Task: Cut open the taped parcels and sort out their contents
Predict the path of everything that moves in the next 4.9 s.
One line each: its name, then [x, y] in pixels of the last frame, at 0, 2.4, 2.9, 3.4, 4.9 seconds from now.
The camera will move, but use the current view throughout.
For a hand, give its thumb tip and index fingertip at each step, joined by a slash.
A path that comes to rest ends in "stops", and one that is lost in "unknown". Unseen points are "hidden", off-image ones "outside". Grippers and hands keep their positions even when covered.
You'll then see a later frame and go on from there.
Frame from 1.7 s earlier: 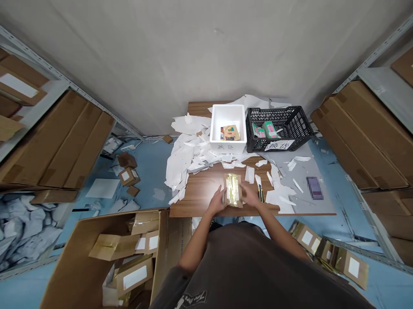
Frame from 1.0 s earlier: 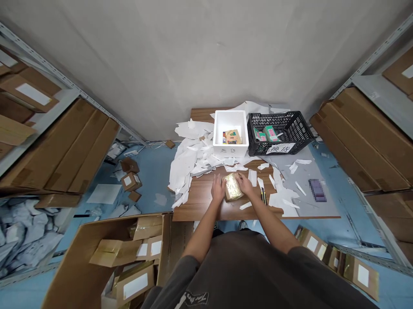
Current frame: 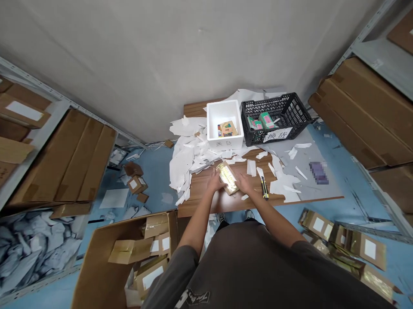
yellow and black utility knife: [264, 187] hidden [237, 195] hidden [243, 177]
left hand: [228, 185]/[220, 170] [228, 191]/[222, 171] [230, 191]/[225, 171] [231, 190]/[225, 172] [234, 196]/[236, 188]
right hand: [236, 182]/[235, 172] [234, 191]/[234, 185] [239, 202]/[239, 196] unknown

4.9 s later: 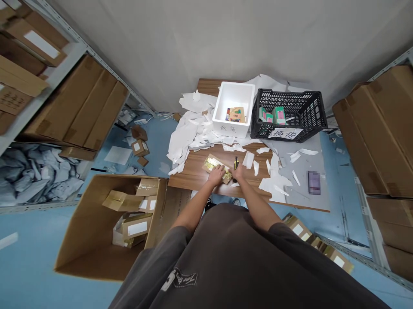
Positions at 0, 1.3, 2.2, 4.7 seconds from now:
yellow and black utility knife: [236, 166] hidden [240, 180] hidden

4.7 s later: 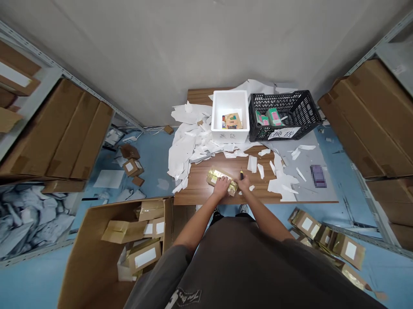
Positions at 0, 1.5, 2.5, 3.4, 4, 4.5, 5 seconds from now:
yellow and black utility knife: hidden [237, 185] [240, 193] [240, 191] [245, 192] [240, 190] [252, 187]
left hand: [227, 193]/[230, 184] [225, 195]/[224, 180] [225, 195]/[227, 180] [225, 196]/[227, 180] [225, 186]/[226, 175] [226, 180]/[226, 172] [225, 180]/[225, 173]

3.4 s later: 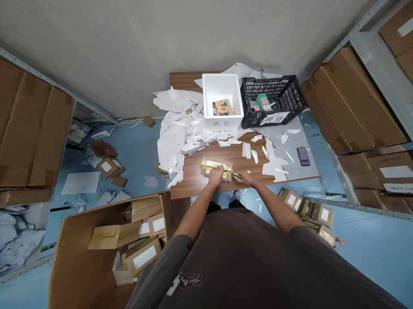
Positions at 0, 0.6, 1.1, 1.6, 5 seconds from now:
yellow and black utility knife: [238, 176] [244, 177] [238, 175] [250, 171] hidden
left hand: [224, 183]/[225, 167] [224, 173]/[223, 162] [224, 167]/[223, 159] [223, 167]/[222, 161] [212, 177]/[206, 158]
right hand: [236, 181]/[238, 182] [240, 180]/[243, 183] [236, 176]/[237, 175] [246, 171]/[248, 171] unknown

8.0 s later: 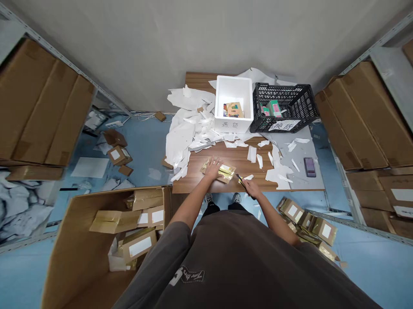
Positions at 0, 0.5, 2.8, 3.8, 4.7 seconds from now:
yellow and black utility knife: [241, 180] [239, 179] [239, 169] [239, 173] [239, 180]
left hand: [223, 176]/[224, 161] [223, 172]/[223, 159] [222, 176]/[226, 175] [223, 181]/[225, 165] [224, 182]/[225, 169]
right hand: [242, 178]/[242, 186] [237, 180]/[238, 179] [229, 173]/[235, 169] [234, 176]/[236, 178] [233, 180]/[237, 186]

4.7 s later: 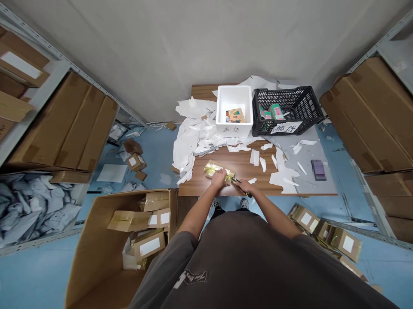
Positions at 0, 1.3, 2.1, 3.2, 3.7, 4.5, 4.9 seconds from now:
small taped cardboard parcel: [219, 173] [220, 174] [218, 173] [207, 174] [204, 173] [207, 174] [207, 176]
yellow and black utility knife: [237, 182] [234, 180] [261, 177] [251, 182] stops
left hand: [226, 185]/[226, 172] [224, 173]/[224, 165] [222, 172]/[219, 165] [206, 176]/[202, 174] [193, 177]/[189, 168] [203, 178]/[204, 175] [206, 194]/[204, 178]
right hand: [234, 183]/[238, 188] [235, 183]/[238, 181] [262, 175]/[258, 178] [205, 164]/[209, 162] unknown

